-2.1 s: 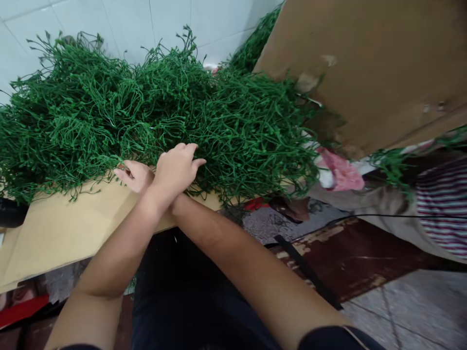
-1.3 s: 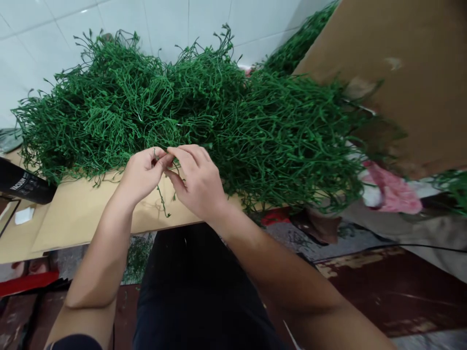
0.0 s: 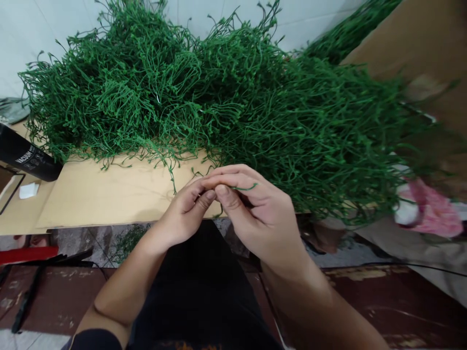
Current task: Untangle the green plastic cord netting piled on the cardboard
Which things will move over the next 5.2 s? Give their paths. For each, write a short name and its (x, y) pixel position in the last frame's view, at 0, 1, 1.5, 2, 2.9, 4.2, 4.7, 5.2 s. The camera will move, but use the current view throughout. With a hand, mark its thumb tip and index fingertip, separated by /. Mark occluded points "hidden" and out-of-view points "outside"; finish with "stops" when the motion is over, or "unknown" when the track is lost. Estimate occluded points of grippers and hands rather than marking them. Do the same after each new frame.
short green plastic sprig: (228, 192) (244, 204) hidden hidden hidden hidden hidden hidden
long green plastic stem: (173, 179) (173, 179) hidden hidden (139, 187) (139, 202) (146, 193) (140, 195)
left hand: (222, 191)/(225, 190) (246, 208)/(225, 226) (222, 182)/(211, 200) unknown
right hand: (219, 189)/(204, 188) (268, 161)/(272, 202) (241, 229)/(248, 236) (211, 269)/(191, 239) (168, 173)/(163, 158) (149, 169)/(148, 164) (150, 165)/(154, 159) (157, 171)/(153, 162)

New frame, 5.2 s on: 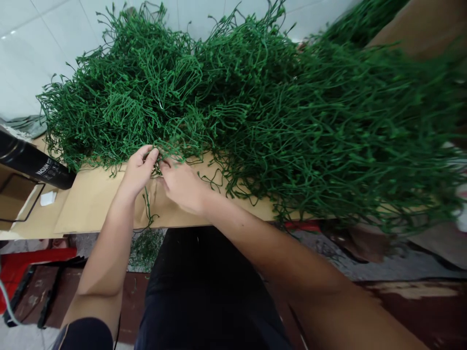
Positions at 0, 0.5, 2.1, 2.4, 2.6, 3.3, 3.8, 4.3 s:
long green plastic stem: (147, 201) (152, 204) (156, 200) (157, 202) (157, 202) (158, 202) (151, 196) (152, 197)
small tangle of green plastic sprigs: hidden (175, 169) (174, 173) (175, 174) (174, 172) (171, 174) (160, 167) (167, 167)
thin green plastic sprig: hidden hidden hidden hidden hidden (175, 149) (232, 107) hidden
left hand: (158, 154)/(160, 154) (170, 154)/(171, 157) (168, 154)/(171, 159) (172, 155)/(173, 160) (171, 155)/(172, 160) (166, 153)/(171, 161) (144, 146)/(153, 155) (153, 142)/(161, 150)
right hand: (162, 178)/(159, 168) (183, 158)/(185, 162) unknown

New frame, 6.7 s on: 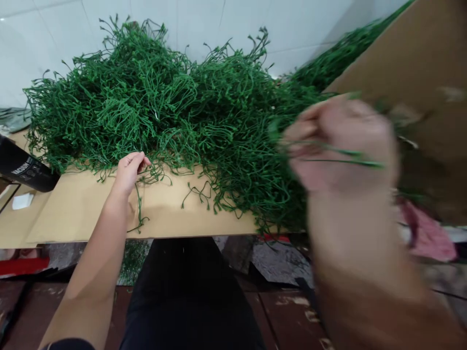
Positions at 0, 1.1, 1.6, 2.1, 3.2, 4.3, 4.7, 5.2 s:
long green plastic stem: (139, 204) (159, 215) (153, 210) (143, 204) (128, 231) (148, 216) (142, 247) (169, 231)
small tangle of green plastic sprigs: (155, 173) (145, 177) (154, 182) (157, 185) stops
left hand: (142, 153)/(146, 163) (148, 158)/(147, 162) (152, 151)/(152, 159) (110, 149)/(112, 156) (112, 147)/(112, 155) (144, 160)/(143, 160) (117, 150)/(114, 153) (84, 255)/(92, 258)
right hand: (302, 107)/(291, 130) (146, 182)/(148, 194) (163, 155)/(160, 168) (134, 219)/(138, 232) (110, 208)/(119, 220) (142, 175)/(134, 179) (130, 219)/(130, 229) unknown

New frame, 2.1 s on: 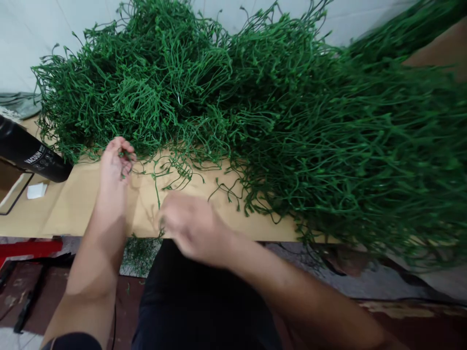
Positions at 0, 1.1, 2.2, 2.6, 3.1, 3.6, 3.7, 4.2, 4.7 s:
long green plastic stem: (158, 199) (144, 229) (162, 211) (160, 247) (190, 231) stops
small tangle of green plastic sprigs: (179, 171) (179, 171) (179, 171) (179, 171) (179, 171) (190, 185) (197, 185) (202, 167) (199, 165)
left hand: (125, 137)/(127, 145) (126, 135)/(127, 144) (162, 150)/(161, 151) (133, 138)/(130, 141) (100, 256)/(109, 261) (176, 190)/(173, 180) (179, 180)/(178, 180) (199, 150)/(188, 165) (190, 146)/(190, 158)
right hand: (160, 223)/(162, 237) (137, 212)/(145, 226) (161, 168)/(152, 172) (160, 226)/(158, 237) unknown

